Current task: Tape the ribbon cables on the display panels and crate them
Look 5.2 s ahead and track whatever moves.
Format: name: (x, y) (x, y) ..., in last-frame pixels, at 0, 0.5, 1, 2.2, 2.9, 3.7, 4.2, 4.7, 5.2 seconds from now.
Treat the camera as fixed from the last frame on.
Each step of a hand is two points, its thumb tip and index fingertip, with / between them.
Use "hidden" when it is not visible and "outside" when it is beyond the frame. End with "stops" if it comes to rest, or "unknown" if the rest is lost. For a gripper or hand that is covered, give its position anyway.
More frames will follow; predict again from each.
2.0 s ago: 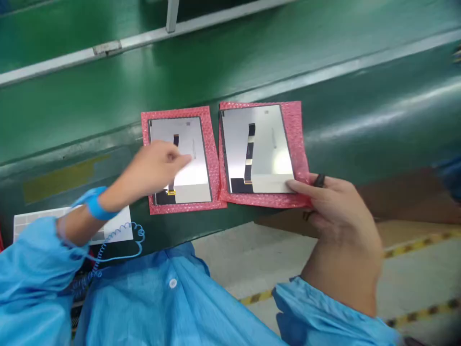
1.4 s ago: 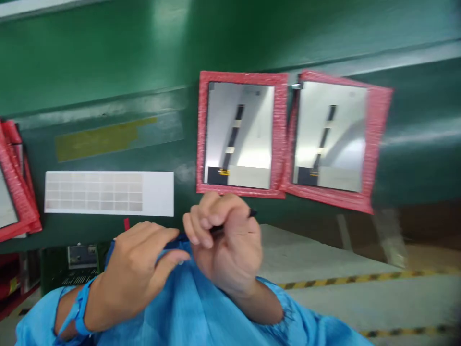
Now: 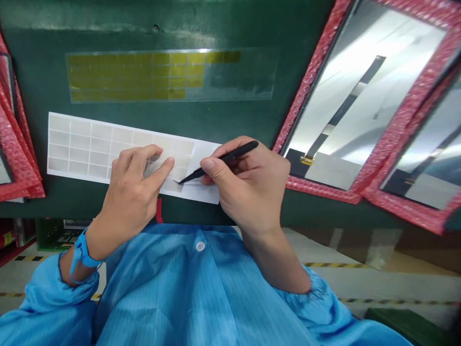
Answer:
black tweezers: (218, 162) outside (436, 120) (433, 120) (433, 119) (441, 117) (457, 114) (445, 111) (453, 116)
grey tape piece: (173, 185) (386, 142) (320, 162) (320, 167) (319, 166) (311, 169) (303, 166) (296, 164) (276, 166)
left hand: (159, 176)/(174, 162) (183, 155)/(200, 137) (288, 168)/(307, 153) (286, 173)/(302, 160) (281, 172)/(301, 158) (278, 175)/(310, 162) (281, 173)/(314, 158) (286, 173)/(316, 156) (318, 195)/(320, 158)
right hand: (195, 157)/(213, 164) outside (407, 101)/(419, 120) (380, 116)/(411, 124) (383, 115)/(424, 122) (378, 110)/(420, 121) (396, 106)/(459, 123) (381, 107)/(439, 120) (399, 118)/(445, 119)

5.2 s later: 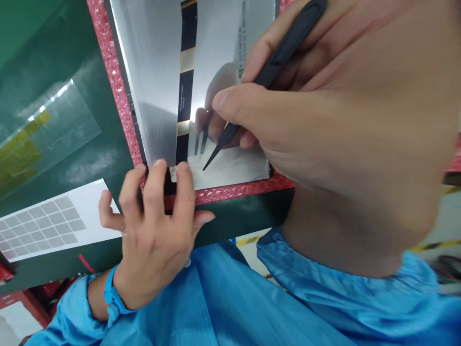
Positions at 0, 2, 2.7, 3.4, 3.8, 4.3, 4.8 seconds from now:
black tweezers: (264, 83) (204, 138) outside hidden (16, 87) (29, 76) (12, 78)
display panel on pink bubble wrap: (196, 72) outside outside outside stops
display panel on pink bubble wrap: (270, 44) (270, 44) outside (148, 149) stops
left hand: (205, 209)/(188, 169) outside (308, 39)/(283, 39) (81, 171)/(86, 166) (55, 160)/(49, 140) (63, 162)/(51, 139) (64, 160)/(51, 138)
right hand: (230, 97)/(244, 99) (170, 146)/(214, 139) unknown

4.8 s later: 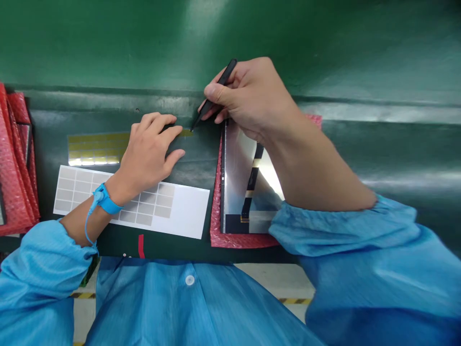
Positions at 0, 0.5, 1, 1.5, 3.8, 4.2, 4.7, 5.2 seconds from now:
black tweezers: (214, 95) (329, 118) (333, 182) (359, 187) (364, 194) (206, 196) (198, 192) (242, 193)
yellow tape piece: (187, 133) (271, 163) (288, 209) (300, 213) (269, 220) hidden hidden hidden
grey tape piece: hidden hidden hidden hidden (167, 207) (167, 207) (167, 212) (195, 215)
left hand: (182, 153)/(181, 133) (181, 145)/(185, 131) (243, 223)/(253, 205) (246, 225)/(260, 206) (180, 221)/(180, 191) (173, 227)/(165, 191) stops
right hand: (191, 87)/(205, 96) (324, 108)/(309, 124) (321, 174)/(316, 180) (335, 180)/(344, 199) (346, 180)/(343, 190) (190, 192)/(201, 195) (182, 188)/(195, 189) (238, 182)/(239, 189)

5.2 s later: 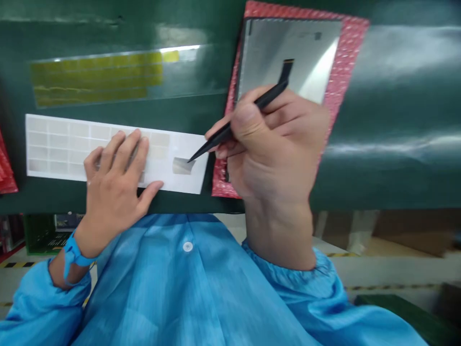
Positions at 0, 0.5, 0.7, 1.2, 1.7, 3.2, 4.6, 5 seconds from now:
black tweezers: (238, 120) (337, 106) (351, 106) (351, 105) (354, 105) (322, 117) hidden hidden
display panel on pink bubble wrap: (290, 91) (290, 91) (290, 91) (290, 91) (290, 91) (294, 108) hidden hidden
grey tape piece: (183, 166) (270, 161) (275, 161) (271, 161) (264, 164) hidden hidden hidden
left hand: (159, 183)/(151, 142) (237, 177)/(247, 157) (236, 177)/(249, 155) (239, 180)/(256, 157) (233, 180)/(266, 159) (269, 138)/(211, 96) unknown
right hand: (234, 99)/(235, 120) (317, 100)/(311, 111) (328, 96)/(323, 111) (310, 99)/(322, 111) (312, 99)/(327, 108) (331, 97)/(328, 109) unknown

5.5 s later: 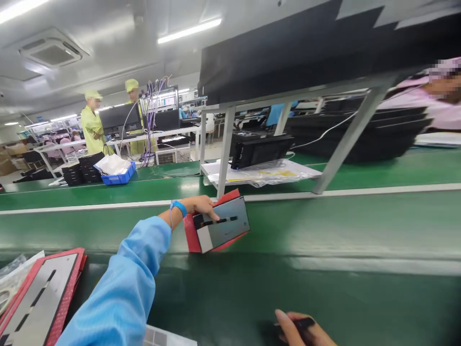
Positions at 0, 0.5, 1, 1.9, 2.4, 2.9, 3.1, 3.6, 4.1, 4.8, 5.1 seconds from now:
black tweezers: hidden outside (255, 332) (183, 265) (182, 262) (180, 262) (181, 261) (203, 263) (290, 345) (297, 343) (298, 345)
display panel on pink bubble wrap: (220, 223) (257, 324) (251, 333) stops
yellow tape piece: hidden hidden (160, 280) (160, 280) (160, 280) (160, 281) (163, 282) (179, 283) outside outside outside
left hand: (223, 211)/(219, 213) (242, 300)/(245, 299) outside (169, 298)/(168, 285) (170, 299)/(168, 285) (171, 300)/(168, 286) (170, 300)/(168, 287) (167, 292)/(167, 276) outside outside outside

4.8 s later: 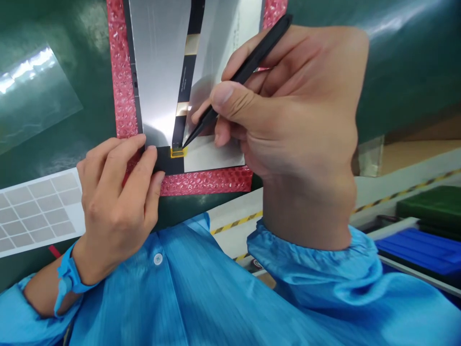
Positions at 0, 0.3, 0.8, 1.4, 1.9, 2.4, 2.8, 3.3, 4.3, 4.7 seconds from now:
black tweezers: (238, 82) (238, 83) (232, 92) (232, 90) (295, 86) (285, 101) (76, 197) (63, 187) (241, 71) (215, 89)
display panel on pink bubble wrap: (193, 67) (193, 67) (193, 67) (193, 67) (193, 67) (196, 80) (197, 71) stops
grey tape piece: hidden hidden hidden hidden hidden hidden (55, 227) (55, 227) (192, 145) (175, 153)
left hand: (152, 180)/(165, 154) (155, 179)/(165, 154) (160, 181)/(169, 154) (163, 181)/(179, 154) (175, 188)/(190, 153) (163, 211)/(148, 163) (80, 234)/(53, 205) (92, 228)/(74, 197) (146, 186)/(150, 161) (160, 176)/(153, 146)
right hand: (195, 82)/(222, 100) (195, 87)/(224, 98) (198, 99)/(227, 106) (197, 96)/(219, 103) (259, 74)/(273, 88) (268, 90)/(287, 102) (54, 198)/(76, 192) (36, 197)/(71, 182) (206, 64)/(228, 71) (180, 94)/(204, 93)

